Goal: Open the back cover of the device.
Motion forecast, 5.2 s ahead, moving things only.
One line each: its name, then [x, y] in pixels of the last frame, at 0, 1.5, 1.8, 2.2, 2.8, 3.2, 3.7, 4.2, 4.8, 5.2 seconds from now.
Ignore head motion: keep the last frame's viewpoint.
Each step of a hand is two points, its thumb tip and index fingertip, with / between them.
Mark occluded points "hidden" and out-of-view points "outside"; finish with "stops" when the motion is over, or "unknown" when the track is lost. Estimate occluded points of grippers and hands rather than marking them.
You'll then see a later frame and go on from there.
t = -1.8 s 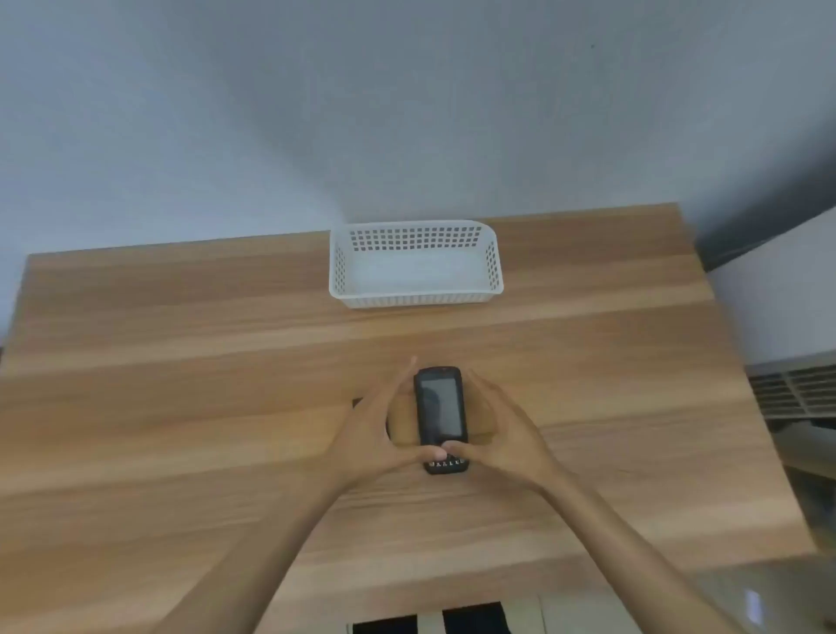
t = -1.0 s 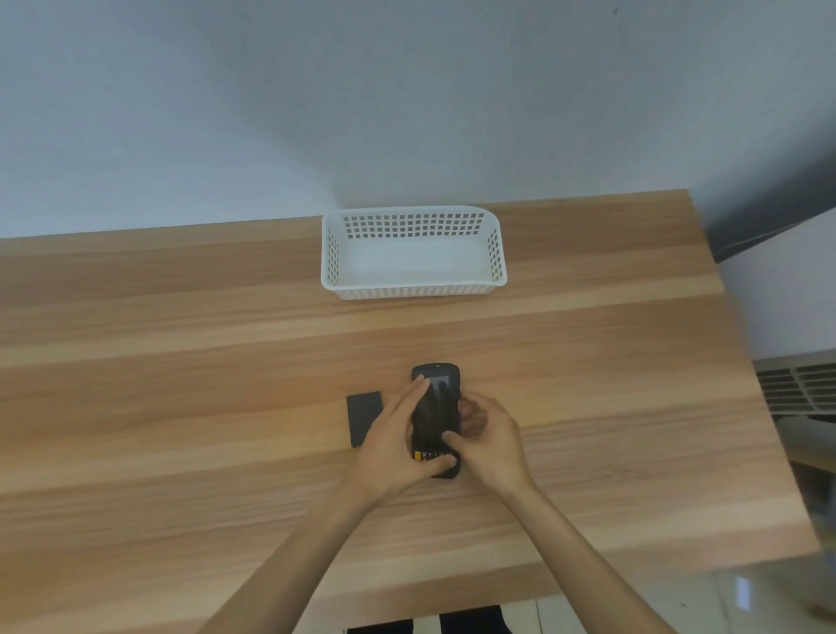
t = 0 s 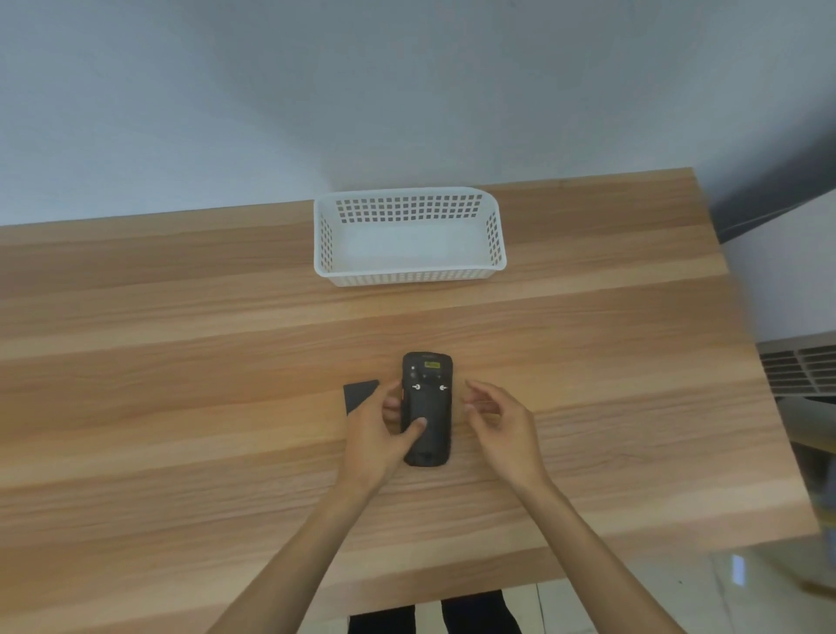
black handheld device: [426, 408] [443, 412] stops
black back cover: [427, 421] [445, 425] [445, 425] [445, 425] [445, 425] [445, 425] [444, 424] [444, 424] [526, 394] [556, 392]
left hand: [425, 419]/[404, 376] [423, 392]/[420, 357] [422, 390]/[417, 362] [424, 385]/[420, 366] [421, 388]/[424, 363] [421, 385]/[423, 365] [419, 391]/[426, 362] [411, 387]/[423, 360] stops
right hand: [470, 411]/[465, 379] [461, 387]/[459, 381] [459, 385]/[462, 383] [456, 384]/[461, 381] [456, 385]/[462, 382] [454, 384]/[463, 383] [443, 410]/[441, 393] [430, 418]/[441, 391] [538, 417]/[533, 408] [566, 429]/[564, 426]

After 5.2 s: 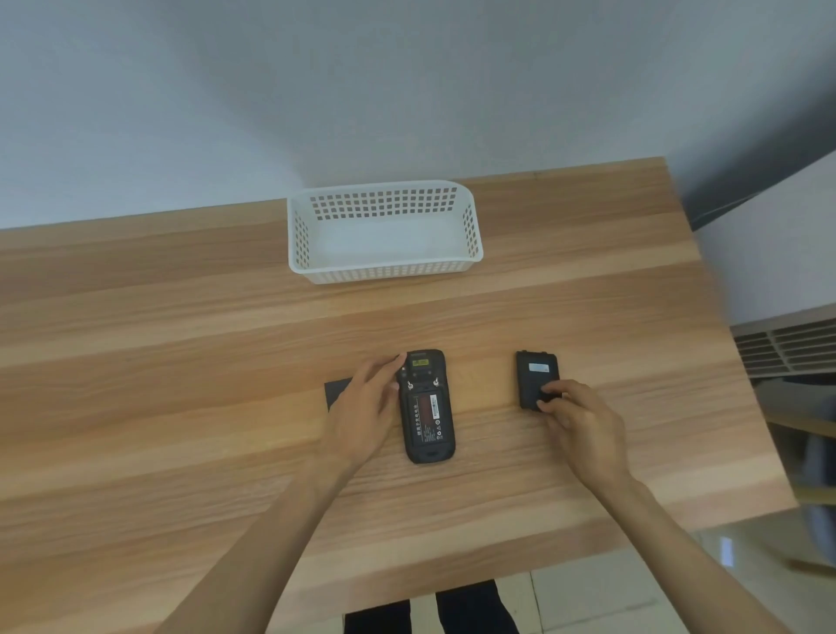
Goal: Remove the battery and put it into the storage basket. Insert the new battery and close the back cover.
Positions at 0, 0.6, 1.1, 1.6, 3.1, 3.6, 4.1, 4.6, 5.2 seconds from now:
black rectangular battery: [427, 417] [427, 417] [427, 417] [427, 417] [429, 274] [407, 210] [389, 231] [387, 239] [387, 239]
left hand: [392, 385]/[404, 354] [424, 433]/[406, 373] [424, 446]/[409, 377] [425, 448]/[409, 386] [407, 404]/[403, 373] [403, 401]/[400, 372] [397, 401]/[399, 374] [397, 407]/[398, 375] [359, 440]/[344, 366]
right hand: [548, 417]/[546, 415] [465, 428]/[463, 393] [443, 443]/[436, 386] [443, 437]/[444, 386] [436, 273]/[435, 262] [412, 210]/[408, 200] [403, 241]/[399, 228] [398, 228]/[399, 226] [420, 294]/[413, 260]

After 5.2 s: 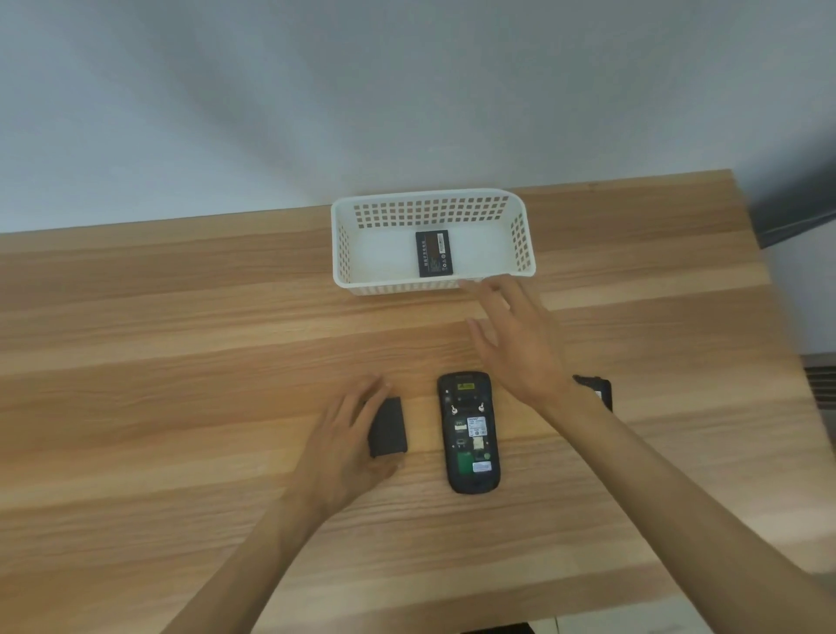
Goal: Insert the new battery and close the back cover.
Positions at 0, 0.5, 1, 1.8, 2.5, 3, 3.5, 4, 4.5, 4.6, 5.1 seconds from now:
black back cover: [596, 397] [596, 397] [596, 397] [596, 397] [596, 397] [596, 397] [596, 397] [589, 410] [586, 408] [586, 403] [514, 420]
black rectangular battery: [387, 426] [395, 431] [451, 470] [484, 471] [484, 460] [481, 451] [483, 452] [485, 462] stops
left hand: [401, 466]/[386, 386] [406, 458]/[393, 392] [461, 486]/[454, 439] [477, 468]/[473, 477] [476, 486]/[462, 434] [469, 470]/[456, 431] [462, 455]/[452, 420] [454, 442]/[451, 423] [434, 441]/[436, 430] [432, 439]/[432, 427] [481, 462]/[470, 407]
right hand: [475, 318]/[469, 282] [472, 387]/[460, 352] [478, 443]/[460, 432] [499, 456]/[483, 456] [487, 456]/[496, 438] [482, 472]/[486, 432] [481, 466]/[498, 427] [570, 404]/[582, 388] [564, 414]/[601, 384] [565, 410]/[588, 383] [495, 435]/[505, 395]

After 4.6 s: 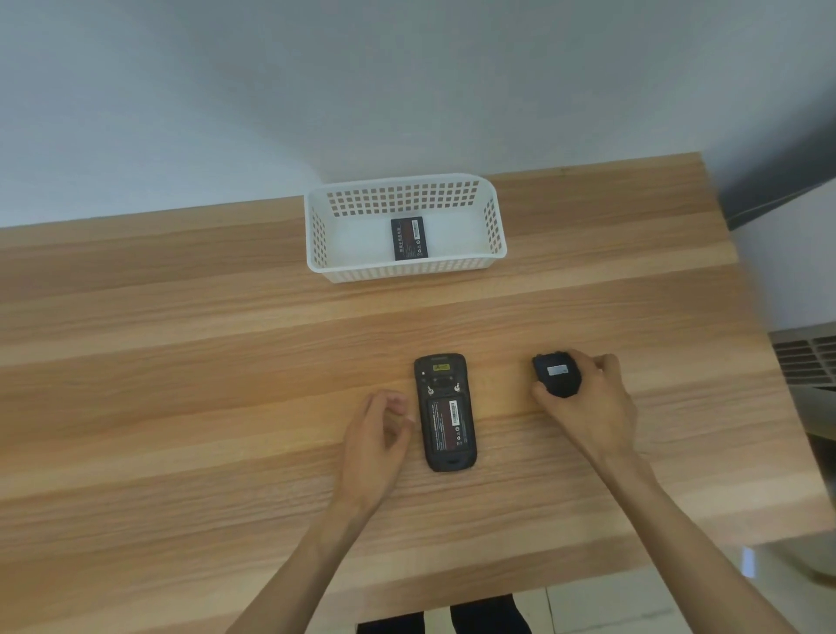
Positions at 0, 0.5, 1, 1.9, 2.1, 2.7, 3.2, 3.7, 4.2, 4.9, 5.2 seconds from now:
black back cover: [558, 379] [484, 394] [460, 420] [449, 406] [449, 405] [449, 428] stops
left hand: [408, 418]/[408, 406] [453, 436]/[441, 384] [435, 443]/[452, 414] [430, 409]/[428, 403] [430, 408]/[429, 408] [433, 430]/[428, 424] [434, 435]/[425, 393] [437, 424]/[437, 409] [433, 414]/[431, 388] stops
right hand: [536, 386]/[559, 360] [465, 409]/[475, 371] [431, 432]/[447, 395] [467, 410]/[463, 405] [468, 408]/[465, 389] [467, 433]/[465, 413] [464, 432]/[463, 384] [460, 422]/[460, 403] [463, 405]/[456, 380] [463, 406]/[460, 390] [463, 407]/[461, 390]

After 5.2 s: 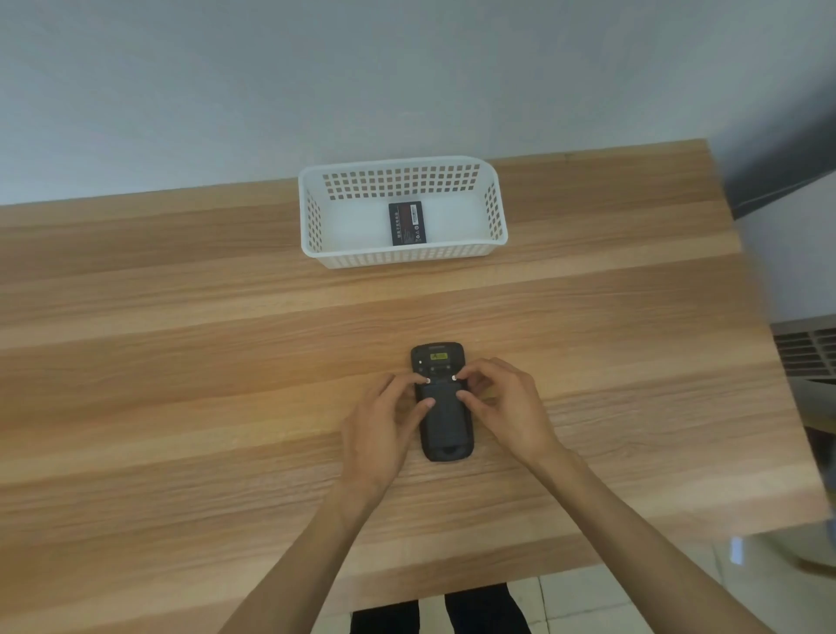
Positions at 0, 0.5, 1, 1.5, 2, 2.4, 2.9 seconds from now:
left hand: [432, 399]/[427, 380] [428, 392]/[419, 425] [429, 393]/[417, 421] [433, 407]/[421, 439] [435, 428]/[418, 442] [437, 426]/[419, 441] [436, 439]/[420, 446]
right hand: [460, 397]/[459, 379] [455, 391]/[468, 376] [456, 394]/[468, 378] [456, 409]/[466, 389] [461, 424]/[469, 395] [459, 426]/[467, 396] [462, 436]/[469, 396]

